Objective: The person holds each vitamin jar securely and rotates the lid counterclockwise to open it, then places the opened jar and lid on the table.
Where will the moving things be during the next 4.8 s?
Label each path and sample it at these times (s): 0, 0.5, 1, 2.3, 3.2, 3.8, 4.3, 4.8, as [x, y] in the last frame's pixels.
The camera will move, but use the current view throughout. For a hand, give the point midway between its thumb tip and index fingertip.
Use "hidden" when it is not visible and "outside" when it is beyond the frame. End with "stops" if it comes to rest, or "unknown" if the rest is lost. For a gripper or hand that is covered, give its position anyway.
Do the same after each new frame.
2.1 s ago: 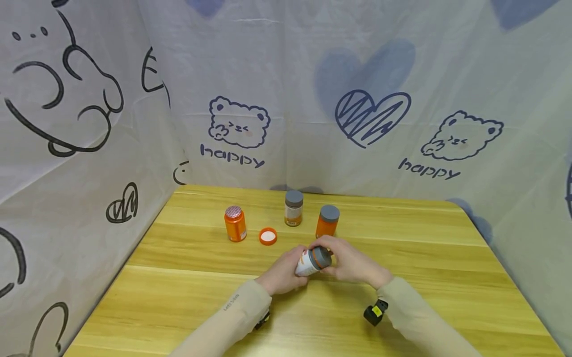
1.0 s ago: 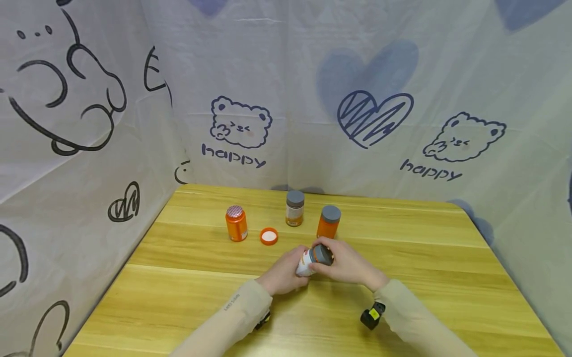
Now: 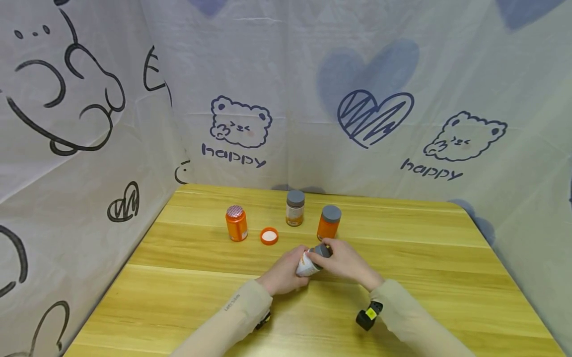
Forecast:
gray vitamin jar with white label: [307, 265] [308, 264] [308, 263] [307, 265] [309, 264] [304, 259] [297, 252] [281, 243]
gray lid with orange inner rim: [323, 252] [323, 252] [324, 253] [323, 251] [324, 251] [323, 248] [324, 244] [310, 244]
left hand: [307, 262] [307, 262] [307, 263] [308, 262] [308, 261] [306, 258] [299, 251] [284, 242]
right hand: [310, 250] [309, 251] [309, 254] [308, 245] [312, 247] [312, 246] [312, 241] [301, 239]

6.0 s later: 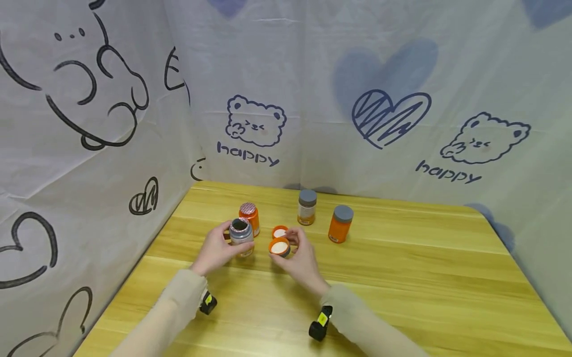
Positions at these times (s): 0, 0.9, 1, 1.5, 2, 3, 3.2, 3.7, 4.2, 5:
gray vitamin jar with white label: [241, 237] [242, 243] [242, 244] [241, 250] stops
gray lid with orange inner rim: [280, 248] [275, 257] [275, 258] [277, 259] stops
left hand: [249, 232] [249, 237] [249, 238] [249, 245] [248, 249] [242, 256] [242, 255] [244, 253] [239, 215] [307, 197]
right hand: [276, 241] [273, 249] [273, 250] [274, 252] [274, 256] [274, 259] [274, 258] [275, 256] [297, 239] [361, 220]

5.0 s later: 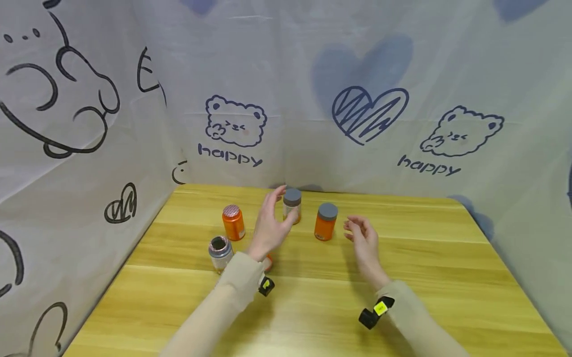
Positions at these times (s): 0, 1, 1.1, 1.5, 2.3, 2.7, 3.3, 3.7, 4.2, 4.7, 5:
orange vitamin jar: [325, 226] [325, 224] [325, 225] [327, 224] [331, 245] [329, 245] [322, 251] [320, 257] [319, 262] [321, 258] [321, 253]
gray jar lid: [328, 210] [327, 210] [327, 211] [328, 212] [333, 232] [336, 227] [336, 245] [332, 252] hidden hidden hidden
left hand: [289, 197] [323, 212] [324, 213] [327, 217] [332, 241] [330, 244] [320, 251] [316, 257] [317, 261] [317, 256] [317, 253]
right hand: [344, 218] [354, 226] [355, 227] [354, 228] [352, 231] [350, 233] [343, 231] [334, 235] [325, 243] [326, 242] [326, 237]

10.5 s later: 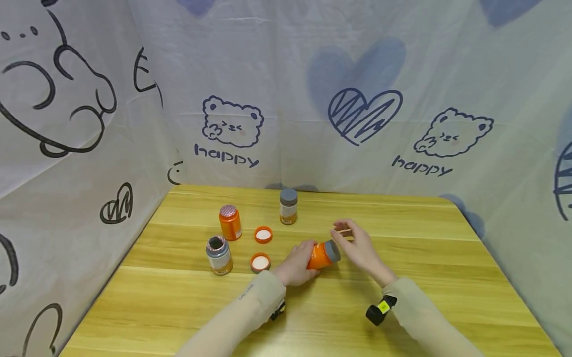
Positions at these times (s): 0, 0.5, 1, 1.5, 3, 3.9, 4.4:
right hand: [328, 226] [326, 239] [323, 244] [320, 248] [318, 239] [320, 242] [319, 245]

